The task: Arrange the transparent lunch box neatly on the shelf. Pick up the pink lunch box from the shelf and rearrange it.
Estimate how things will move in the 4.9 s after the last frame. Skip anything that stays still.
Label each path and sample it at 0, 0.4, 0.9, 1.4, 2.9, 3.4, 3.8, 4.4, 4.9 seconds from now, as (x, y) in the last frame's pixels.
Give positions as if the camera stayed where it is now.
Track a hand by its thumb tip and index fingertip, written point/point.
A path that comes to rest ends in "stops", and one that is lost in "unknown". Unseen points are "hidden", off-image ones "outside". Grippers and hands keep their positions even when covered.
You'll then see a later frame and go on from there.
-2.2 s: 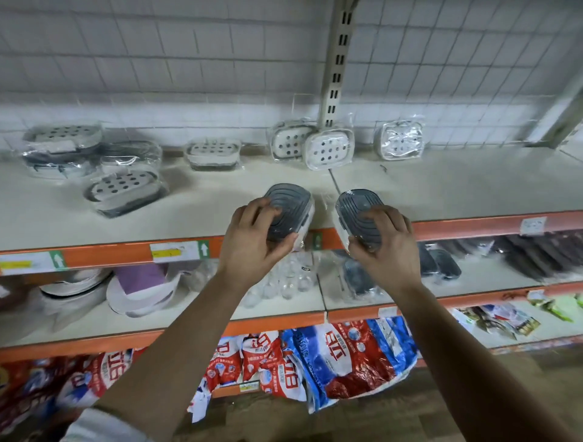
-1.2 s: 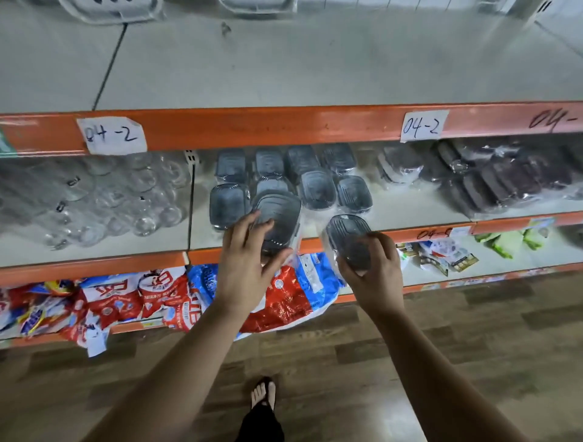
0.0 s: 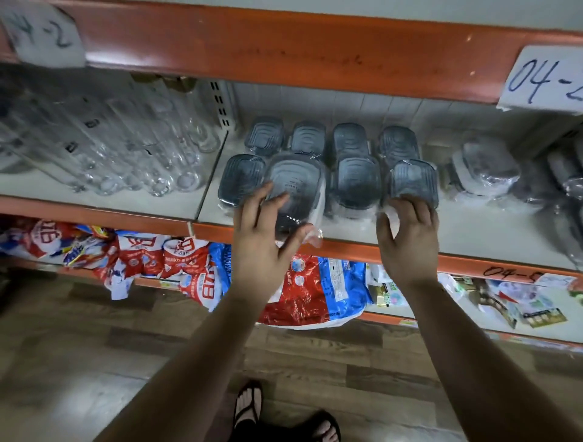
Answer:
blue-lidded wrapped box: (294, 193) (243, 161) (241, 171) stops
left hand: (308, 223)/(283, 197) (254, 184)/(233, 167) (225, 223)/(219, 212) outside outside outside outside outside outside
right hand: (384, 215)/(389, 206) (327, 238)/(331, 232) (316, 277)/(320, 259) (214, 271)/(226, 224) outside outside outside outside outside

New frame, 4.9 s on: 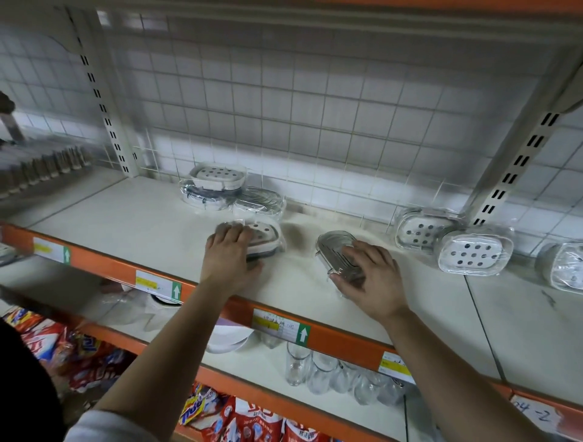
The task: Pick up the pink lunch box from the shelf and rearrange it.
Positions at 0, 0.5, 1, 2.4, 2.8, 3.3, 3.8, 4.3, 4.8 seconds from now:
blue-lidded wrapped box: (253, 239) (285, 246) (298, 237) (370, 298) outside outside outside (534, 426) (529, 427)
transparent-lidded wrapped box: (340, 255) (347, 252) (348, 252) (447, 328) outside outside outside outside outside
left hand: (260, 261)/(252, 232) (284, 273)/(283, 245) (300, 249)/(293, 229) (386, 326)/(371, 302) outside outside outside outside outside
right hand: (334, 273)/(344, 252) (338, 267)/(352, 247) (342, 267)/(355, 245) (445, 344)/(450, 323) outside outside outside outside outside

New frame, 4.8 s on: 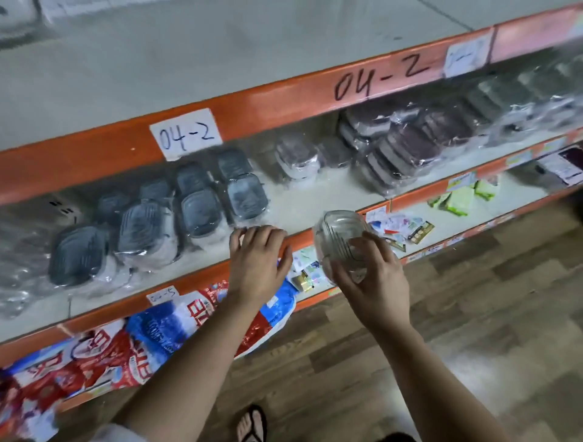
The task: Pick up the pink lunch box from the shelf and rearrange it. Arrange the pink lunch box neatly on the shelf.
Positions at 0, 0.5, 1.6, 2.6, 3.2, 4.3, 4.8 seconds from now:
transparent-lidded wrapped box: (344, 244) (575, 222) (554, 79) (552, 74) (552, 74) hidden hidden
left hand: (286, 243)/(281, 239) (500, 226)/(489, 223) (504, 131)/(496, 125) outside/(574, 128) outside/(579, 145) unknown
right hand: (334, 264)/(350, 245) (562, 246)/(573, 227) (550, 91)/(550, 84) outside outside outside outside

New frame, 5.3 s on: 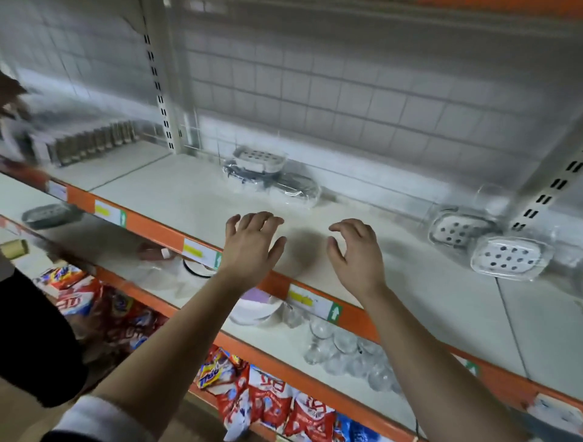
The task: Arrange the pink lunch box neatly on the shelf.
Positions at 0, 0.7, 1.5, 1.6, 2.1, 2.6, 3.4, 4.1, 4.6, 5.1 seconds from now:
blue-lidded wrapped box: (260, 160) (260, 160) (262, 156) (263, 157) (277, 186) (274, 196) (285, 215) outside outside outside
transparent-lidded wrapped box: (296, 190) (296, 190) (320, 205) (322, 208) (331, 214) (332, 214) (343, 255) outside outside outside
left hand: (281, 238)/(278, 221) (244, 181)/(246, 162) (253, 163)/(253, 152) (255, 164)/(253, 155) (267, 175)/(259, 188) (265, 191)/(269, 188) (288, 239)/(288, 217) outside outside outside
right hand: (333, 241)/(332, 231) (290, 197)/(298, 183) (309, 220)/(316, 209) (311, 222)/(321, 212) (314, 226)/(327, 216) (315, 225)/(329, 217) (327, 262)/(343, 254) outside outside outside

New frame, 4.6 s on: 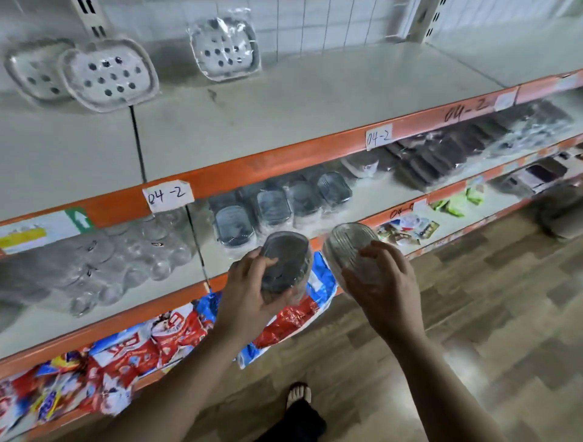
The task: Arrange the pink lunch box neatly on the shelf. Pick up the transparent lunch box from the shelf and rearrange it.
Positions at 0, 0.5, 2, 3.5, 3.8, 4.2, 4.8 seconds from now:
blue-lidded wrapped box: (284, 263) (319, 207) (307, 189) (312, 196) stops
transparent-lidded wrapped box: (353, 254) (371, 222) (370, 218) (544, 202) (565, 174) (580, 146) (567, 108)
left hand: (297, 288)/(274, 265) (334, 223)/(309, 214) (315, 202)/(297, 187) (487, 200)/(473, 198) (506, 181)/(492, 180) (523, 164)/(509, 165) (529, 156)/(513, 158)
right hand: (345, 274)/(360, 256) (363, 236)/(373, 226) (363, 230)/(368, 222) (526, 216)/(532, 209) (550, 188)/(552, 183) (568, 159)/(573, 153) (557, 113)/(558, 109)

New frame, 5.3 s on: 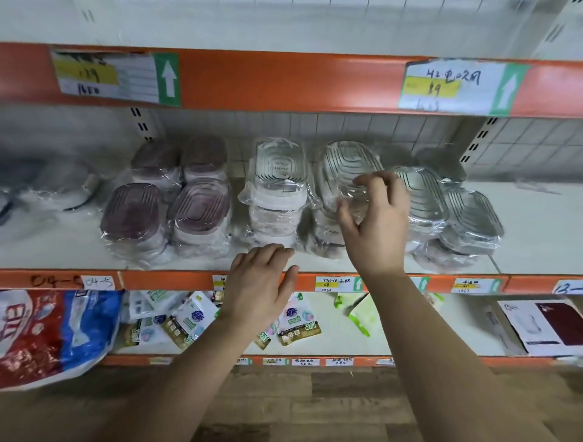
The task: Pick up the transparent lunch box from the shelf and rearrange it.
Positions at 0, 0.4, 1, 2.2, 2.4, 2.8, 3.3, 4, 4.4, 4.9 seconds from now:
left hand: (292, 266)/(286, 258) (282, 269)/(274, 260) outside outside outside outside outside outside outside outside
right hand: (345, 199)/(354, 186) (351, 241)/(361, 218) (21, 219)/(85, 195) outside outside outside outside outside outside outside

